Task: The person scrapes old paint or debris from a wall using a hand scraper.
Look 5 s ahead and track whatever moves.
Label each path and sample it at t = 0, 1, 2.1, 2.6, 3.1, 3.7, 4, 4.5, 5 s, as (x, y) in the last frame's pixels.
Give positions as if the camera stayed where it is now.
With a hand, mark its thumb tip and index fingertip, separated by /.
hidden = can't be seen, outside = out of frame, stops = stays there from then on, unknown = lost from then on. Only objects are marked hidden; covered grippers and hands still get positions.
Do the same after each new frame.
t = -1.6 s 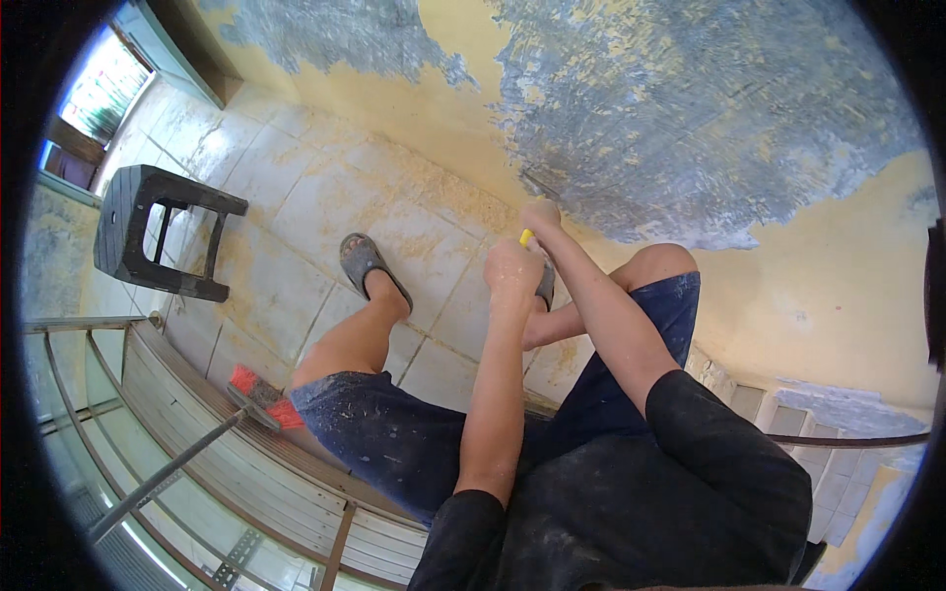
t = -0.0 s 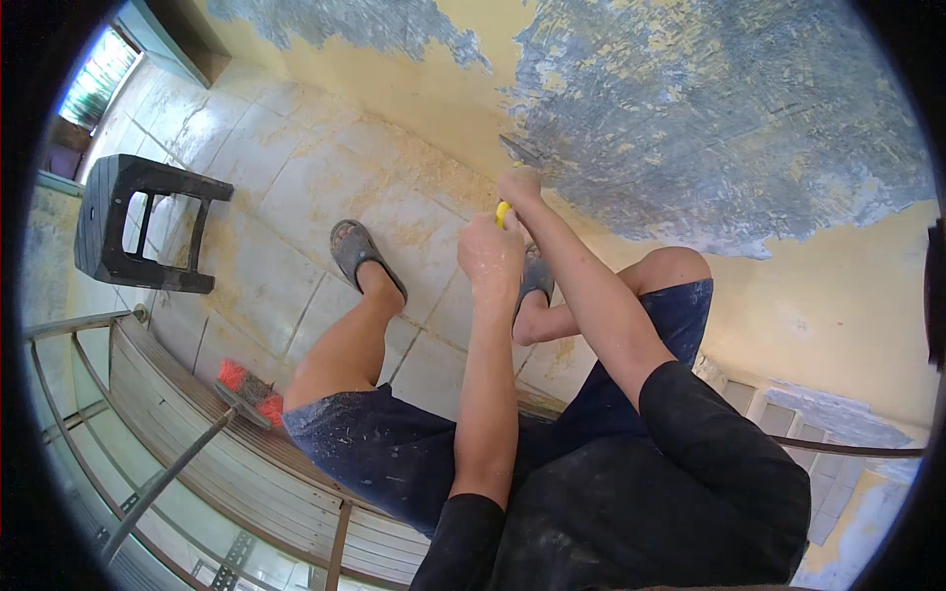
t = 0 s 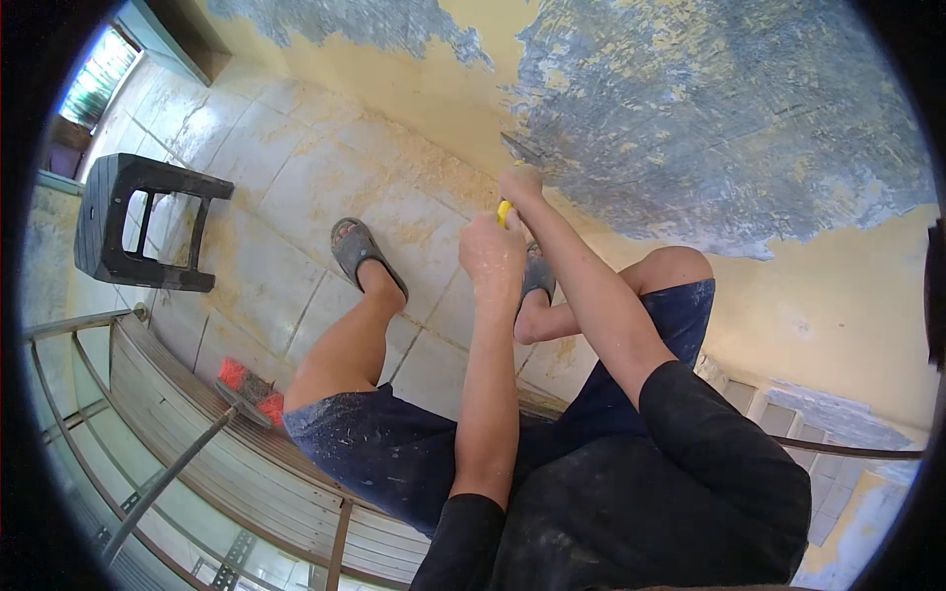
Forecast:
paint scraper with yellow and black handle: (511, 189) (502, 191) (519, 209) (556, 200) (557, 221) (553, 229) (569, 226) (565, 221) (556, 221)
left hand: (516, 212)/(502, 230) (513, 207)/(502, 224) (517, 218)/(534, 236) (558, 223)/(581, 240) (560, 230)/(576, 243) (489, 194)/(466, 205) (455, 159)/(434, 157) (465, 138)/(444, 136) (471, 135)/(451, 132)
right hand: (504, 185)/(510, 189) (494, 192)/(496, 194) (509, 180)/(505, 184) (536, 198)/(541, 205) (539, 202)/(543, 208) (552, 233)/(555, 232) (565, 232)/(563, 231) (563, 230)/(556, 225) (554, 224)/(552, 228)

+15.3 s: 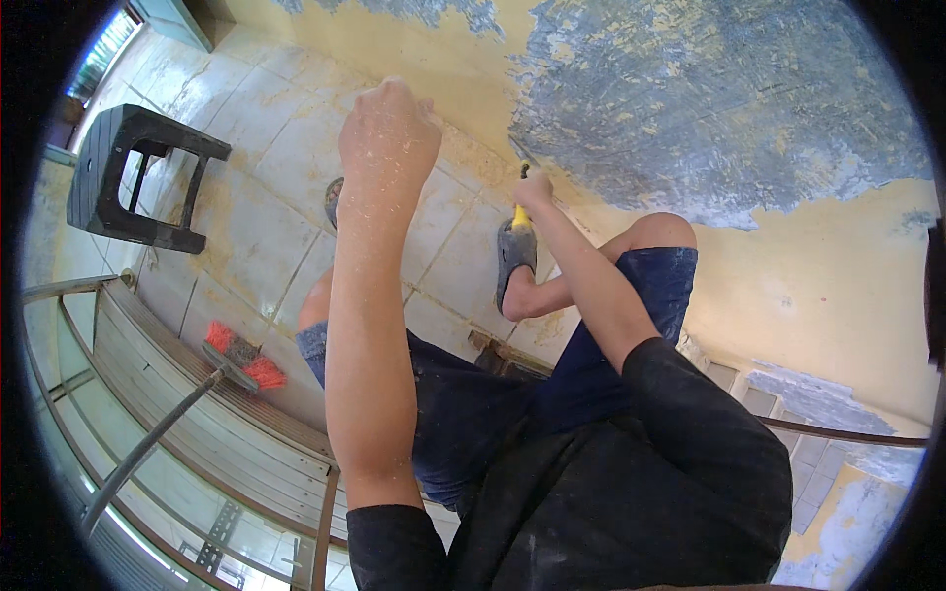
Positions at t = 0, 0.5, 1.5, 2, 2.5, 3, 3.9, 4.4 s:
paint scraper with yellow and black handle: (523, 180) (530, 180) (518, 175) (524, 175) (519, 234) (556, 270) (577, 263) (563, 240)
left hand: (430, 110)/(406, 109) (432, 116)/(410, 113) (437, 106)/(412, 104) (443, 112)/(419, 108) (456, 103)/(432, 101) (503, 128)/(484, 120) (551, 144)/(532, 127) (566, 170)/(545, 152)
right hand: (522, 189)/(525, 192) (515, 186)/(521, 183) (514, 185)/(513, 183) (516, 176)/(517, 178) (514, 242)/(519, 248) (557, 268)/(547, 281) (571, 279)/(564, 282) (564, 282)/(559, 259)

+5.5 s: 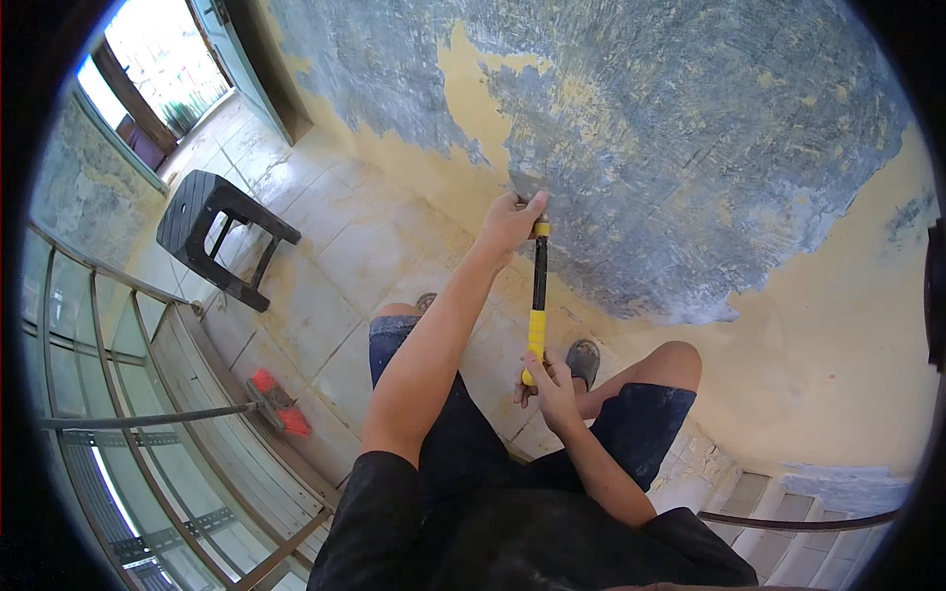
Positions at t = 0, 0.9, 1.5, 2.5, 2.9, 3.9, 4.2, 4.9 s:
paint scraper with yellow and black handle: (540, 288) (528, 288) (554, 238) (526, 239) (525, 238) (504, 211) (506, 218) (529, 255)
left hand: (543, 194)/(539, 212) (514, 187)/(535, 202) (536, 179)/(550, 194) (518, 186)/(530, 204) (519, 186)/(531, 209) (500, 179)/(503, 183) (502, 190)/(504, 193) (525, 216)/(529, 221)
right hand: (529, 356)/(525, 363) (528, 356)/(519, 373) (556, 277)/(559, 266) (521, 266)/(534, 239) (520, 260)/(532, 234) (507, 224)/(511, 213) (505, 238)/(511, 228) (527, 269)/(536, 250)

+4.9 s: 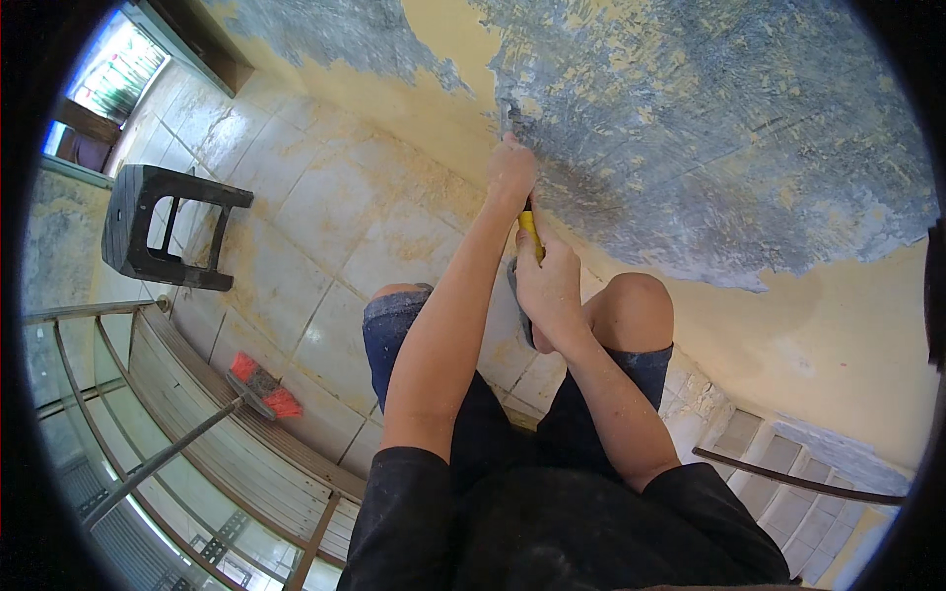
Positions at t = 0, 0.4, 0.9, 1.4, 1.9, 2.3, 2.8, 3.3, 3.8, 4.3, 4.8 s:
paint scraper with yellow and black handle: (525, 201) (495, 171) (520, 206) (502, 191) (512, 203) (505, 199) (520, 205) (486, 176) (512, 202) (517, 206) (488, 176)
left hand: (515, 148)/(518, 152) (497, 149)/(492, 144) (519, 161)/(512, 161) (502, 159)/(499, 162) (513, 161)/(506, 158) (504, 150)/(507, 154) (520, 162)/(515, 165) (492, 152)/(491, 153) (509, 145)/(510, 151) (519, 153)/(516, 158) (493, 143)/(489, 151)
right hand: (529, 233)/(537, 203) (507, 195)/(510, 169) (515, 234)/(525, 204) (503, 212)/(507, 190) (509, 233)/(519, 201) (504, 223)/(510, 199) (512, 236)/(522, 206) (490, 196)/(493, 175) (505, 228)/(512, 203) (506, 237)/(514, 209) (490, 201)/(493, 173)

